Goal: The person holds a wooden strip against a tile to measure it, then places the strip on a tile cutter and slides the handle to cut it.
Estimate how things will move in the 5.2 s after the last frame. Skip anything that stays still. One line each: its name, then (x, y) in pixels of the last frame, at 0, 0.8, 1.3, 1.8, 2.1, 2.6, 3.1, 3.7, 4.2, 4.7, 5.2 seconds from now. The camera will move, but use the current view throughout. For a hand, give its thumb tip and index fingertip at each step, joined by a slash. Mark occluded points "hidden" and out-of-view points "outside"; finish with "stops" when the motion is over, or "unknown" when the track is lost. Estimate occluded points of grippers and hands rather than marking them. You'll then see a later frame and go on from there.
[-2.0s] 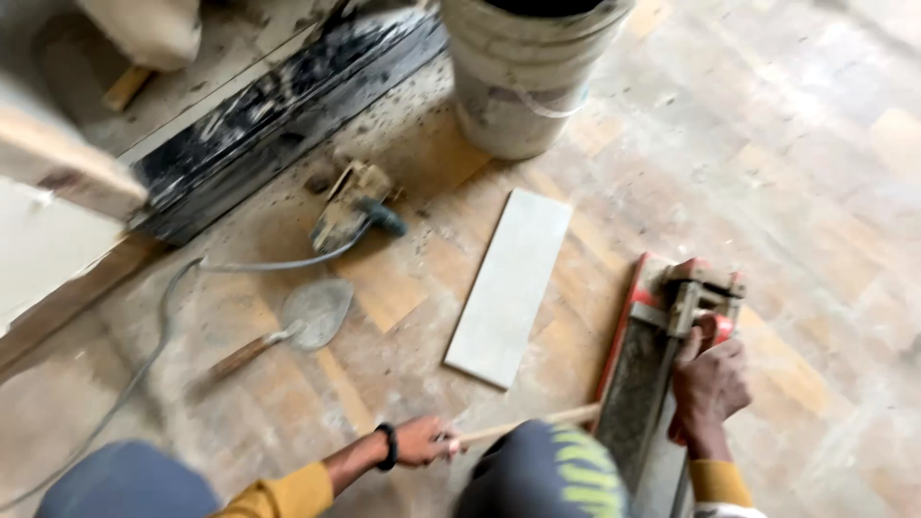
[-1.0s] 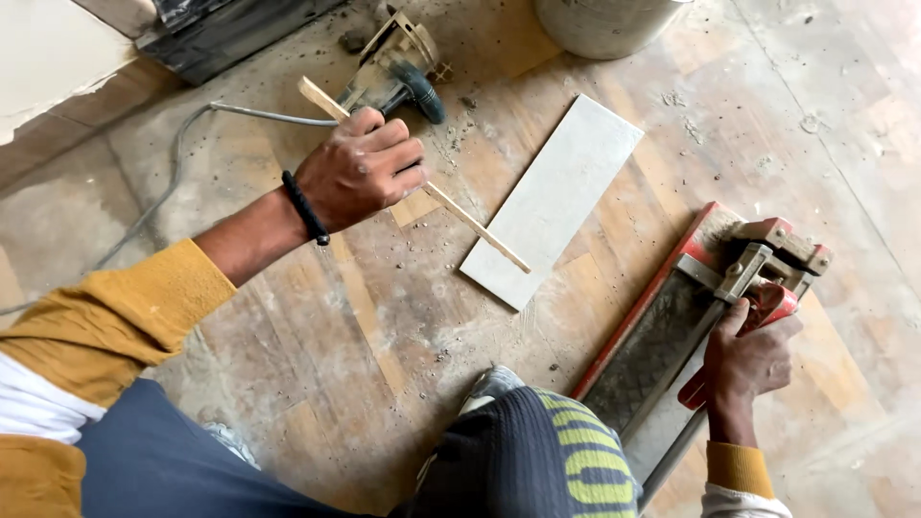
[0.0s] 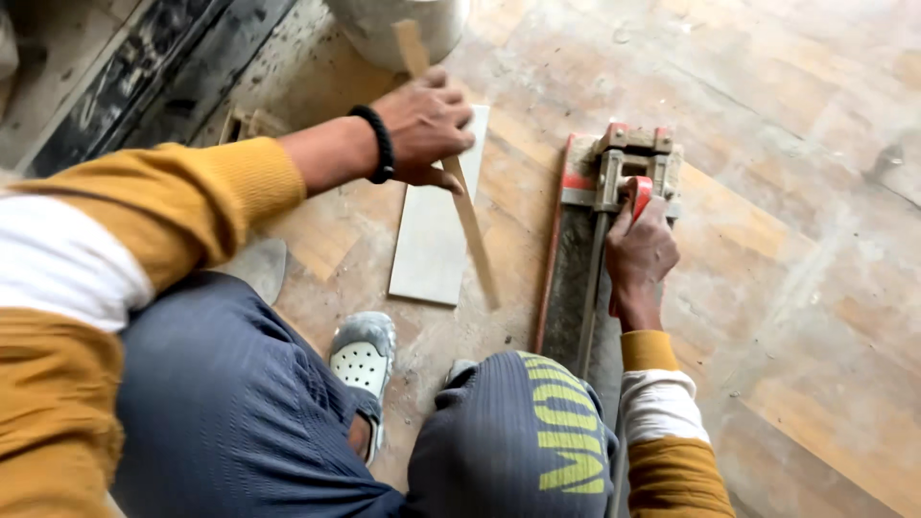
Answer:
thin wood-coloured strip: (449, 164) (532, 243) (527, 194) (514, 193) (539, 210) (569, 232) (572, 230) (573, 232) (576, 236) stops
red sliding tile cutter handle: (635, 217) (660, 235) (669, 323) (652, 350) (640, 350) (632, 349) (628, 351) (628, 352) (633, 356) (639, 268) (639, 255)
left hand: (456, 195)/(441, 149) (575, 227)/(540, 213) (534, 180)/(507, 178) (516, 193)/(490, 179) (535, 212)/(504, 208) (583, 244)/(558, 226) (587, 243)/(557, 232) (589, 246)/(555, 235) (591, 248)/(553, 238) (586, 246)/(551, 238) (588, 250)/(560, 238)
right hand: (628, 200)/(642, 208) (648, 214)/(676, 214) (657, 315)/(686, 319) (640, 348)/(662, 350) (632, 342)/(653, 346) (621, 343)/(637, 346) (619, 346)/(634, 351) (619, 347)/(632, 345) (627, 347)/(640, 352) (626, 259)/(642, 256) (628, 235)/(642, 236)

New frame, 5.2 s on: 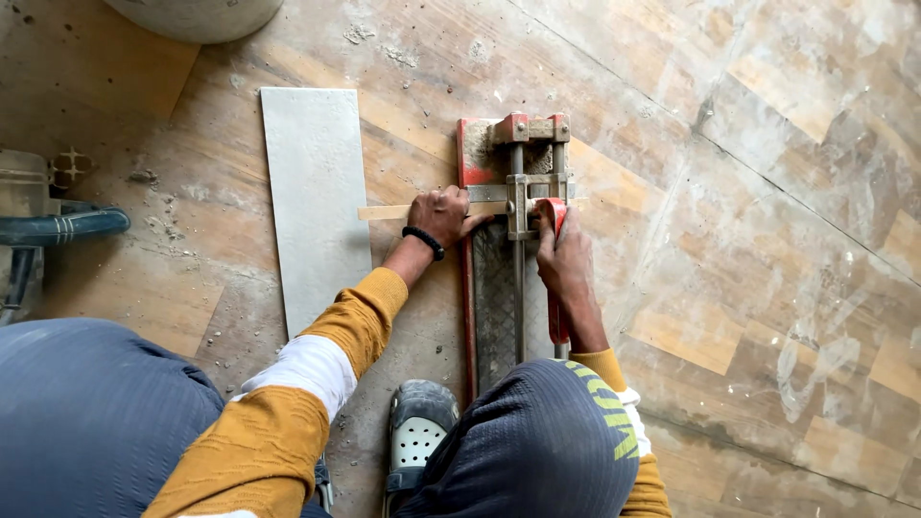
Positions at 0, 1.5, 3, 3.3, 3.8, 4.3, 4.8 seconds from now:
thin wood-coloured strip: (471, 209) (475, 212) (471, 212) (467, 207) (472, 220) (458, 231) (432, 218)
red sliding tile cutter handle: (557, 235) (557, 223) (555, 211) (552, 208) (567, 293) (566, 210) (568, 238)
left hand: (490, 219)/(456, 207) (492, 223)/(457, 210) (490, 224)/(455, 211) (489, 221)/(456, 205) (487, 228)/(453, 219) (478, 238)/(446, 230) (451, 235)/(415, 226)
right hand: (546, 216)/(555, 212) (549, 211)/(558, 205) (541, 197)/(541, 210) (542, 198)/(543, 206) (561, 283)/(568, 284) (557, 186)/(559, 193) (558, 221)/(554, 223)

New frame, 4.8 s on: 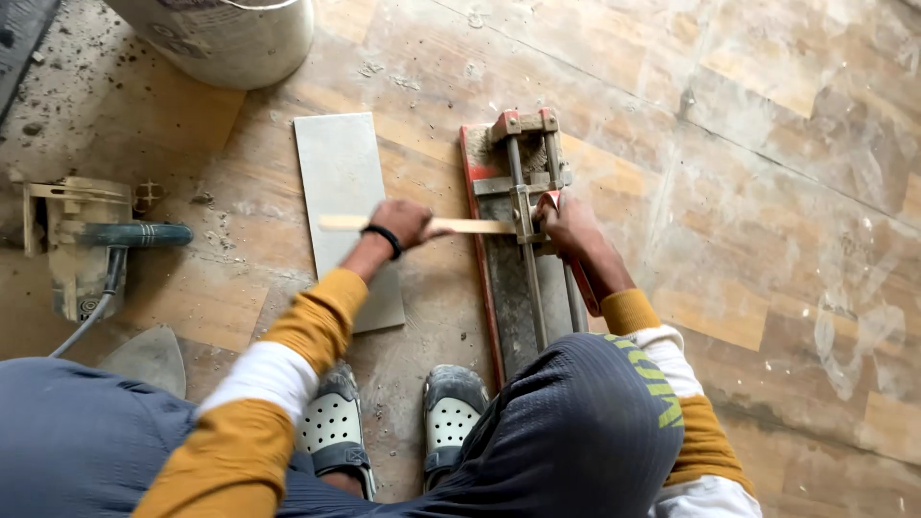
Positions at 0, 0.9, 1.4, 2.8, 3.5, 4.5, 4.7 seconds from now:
thin wood-coloured strip: (432, 224) (286, 197) (293, 198) (285, 215) (285, 217) (298, 217) (294, 214)
red sliding tile cutter handle: (561, 224) (577, 321) stops
left hand: (450, 237)/(418, 234) (326, 217)/(276, 210) (332, 213)/(284, 211) (326, 234)/(277, 226) (327, 240)/(285, 228) (336, 243)/(291, 226) (333, 245)/(293, 225)
right hand: (545, 207)/(544, 212) (567, 258)/(585, 250) (547, 143)/(551, 167) (507, 113)/(504, 126) (447, 179)/(451, 188) (432, 196)/(436, 184) (440, 264)/(473, 233)

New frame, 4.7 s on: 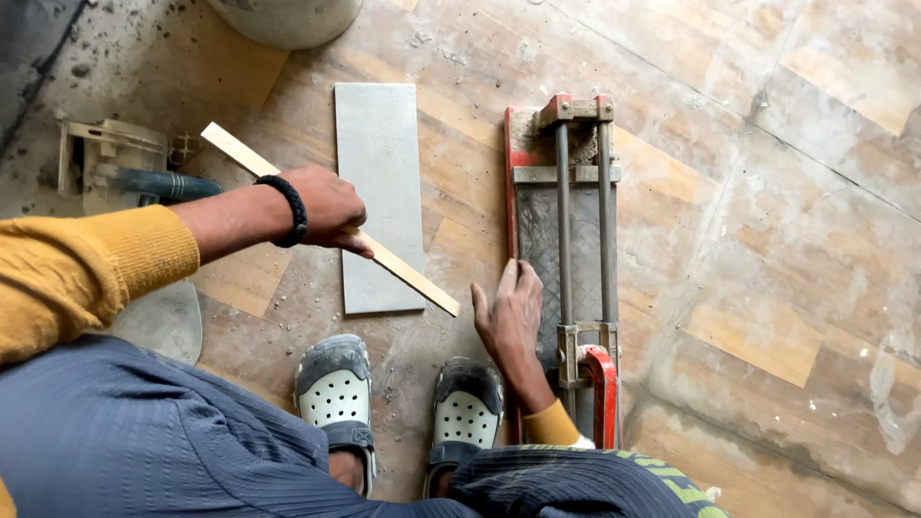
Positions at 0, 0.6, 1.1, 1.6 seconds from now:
red sliding tile cutter handle: (604, 383) (601, 383) (601, 176) (592, 172)
right hand: (474, 288)/(513, 261) (593, 394)/(608, 377) (593, 166)/(599, 170) (585, 163)/(599, 163)

